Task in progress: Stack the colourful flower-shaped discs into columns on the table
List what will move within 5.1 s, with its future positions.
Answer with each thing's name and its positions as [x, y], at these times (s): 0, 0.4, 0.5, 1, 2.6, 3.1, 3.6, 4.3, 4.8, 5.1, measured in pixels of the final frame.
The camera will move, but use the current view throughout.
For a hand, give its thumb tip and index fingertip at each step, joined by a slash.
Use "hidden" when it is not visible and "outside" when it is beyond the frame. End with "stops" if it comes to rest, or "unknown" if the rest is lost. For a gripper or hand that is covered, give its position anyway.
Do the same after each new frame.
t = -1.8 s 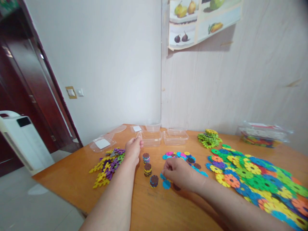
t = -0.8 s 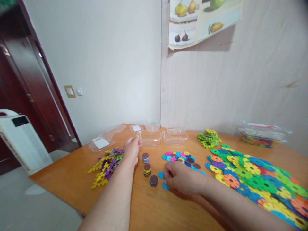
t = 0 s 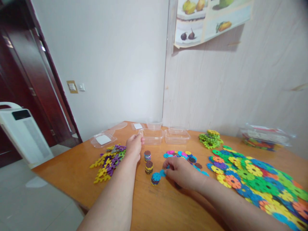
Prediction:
light blue flower disc: [163, 173] [164, 174] [165, 174] [156, 176] stops
left hand: [142, 133]/[143, 138] [143, 132]/[143, 137] [143, 133]/[143, 137] [142, 133]/[143, 137] [141, 133]/[139, 137] [141, 133]/[140, 137] [142, 133]/[140, 137] [138, 134]/[136, 135] stops
right hand: [168, 173]/[166, 173] [168, 177]/[166, 175] [169, 177]/[167, 173] [159, 181]/[160, 177] [187, 142]/[187, 142] [187, 141]/[188, 140] [187, 141]/[188, 141] [183, 142]/[184, 142] stops

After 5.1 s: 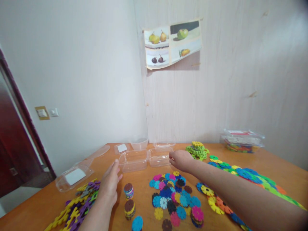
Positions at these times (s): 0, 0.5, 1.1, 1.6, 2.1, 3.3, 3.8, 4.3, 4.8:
brown flower disc: [167, 225] [167, 225] [167, 225] [167, 225] [167, 225] [165, 230] outside outside outside
right hand: [171, 160]/[172, 160] [174, 158]/[176, 159] [174, 160]/[175, 155] [187, 178]/[184, 173] [197, 230]/outside [171, 230]/outside [168, 230]/[166, 229] outside outside

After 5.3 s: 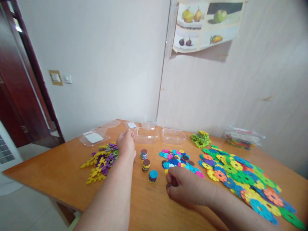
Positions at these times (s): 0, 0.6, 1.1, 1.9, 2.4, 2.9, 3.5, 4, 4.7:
brown flower disc: [168, 187] [157, 172] [153, 174] stops
pink flower disc: hidden hidden hidden hidden hidden hidden [167, 153] [156, 159] [156, 159]
right hand: [174, 192]/[172, 188] [159, 169]/[160, 170] [159, 172]/[158, 172] [188, 160]/[187, 161] [177, 157]/[172, 155] [173, 160]/[170, 159] [170, 153]/[171, 155] [161, 155]/[159, 156] [162, 154]/[162, 155]

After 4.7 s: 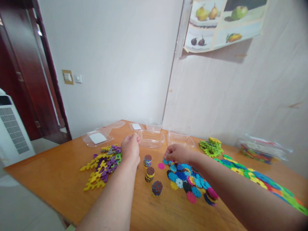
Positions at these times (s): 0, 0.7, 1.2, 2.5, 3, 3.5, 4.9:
light blue flower disc: hidden hidden [172, 164] [162, 165] [162, 165] [162, 165] hidden
dark blue flower disc: hidden hidden hidden hidden hidden [171, 163] [162, 166]
right hand: [168, 161]/[168, 162] [175, 168]/[171, 165] [176, 165]/[174, 162] [182, 166]/[183, 165] [184, 181]/[179, 173] [175, 165]/[175, 164] [174, 174]/[175, 170]

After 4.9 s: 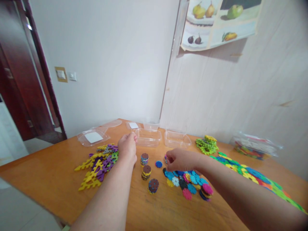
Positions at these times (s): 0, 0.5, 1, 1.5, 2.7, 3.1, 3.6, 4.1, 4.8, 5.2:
light blue flower disc: hidden [170, 169] [159, 162] [157, 163] [158, 162] hidden hidden hidden hidden hidden
light blue flower disc: [169, 175] [169, 175] [169, 175] [169, 175] [167, 170] [160, 163] [158, 162] [158, 162] hidden hidden
black flower disc: [165, 170] [165, 170] [165, 170] [165, 170] [165, 170] [165, 169] [164, 168] [163, 161] [158, 162] [158, 162]
right hand: [171, 172]/[171, 168] [174, 172]/[175, 171] [164, 164]/[167, 165] [158, 170]/[156, 160] [171, 176]/[173, 172] [164, 168]/[164, 163] [167, 174]/[167, 167] [165, 168]/[165, 162] [171, 175]/[171, 173] [170, 169]/[170, 168]

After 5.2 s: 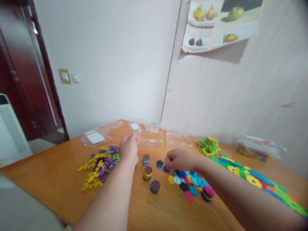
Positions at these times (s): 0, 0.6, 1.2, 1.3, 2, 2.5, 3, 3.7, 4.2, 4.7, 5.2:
dark blue flower disc: [166, 169] [160, 163] [160, 163] [160, 163] [160, 163] [160, 163] [160, 163] [160, 163] [160, 163] hidden hidden
light blue flower disc: hidden hidden hidden hidden hidden hidden [192, 176] [170, 159] [147, 157] [161, 158] [159, 161]
left hand: [136, 135]/[137, 137] [136, 135]/[137, 138] [136, 134]/[137, 137] [136, 134]/[136, 136] [141, 130]/[139, 134] [186, 176]/[185, 174] [193, 182]/[194, 179] [174, 164]/[171, 158] [153, 163]/[147, 157] [159, 161]/[162, 158] [160, 164]/[161, 160]
right hand: [171, 170]/[171, 170] [163, 164]/[163, 162] [168, 158]/[168, 153] [177, 155]/[180, 157] outside outside outside outside outside stops

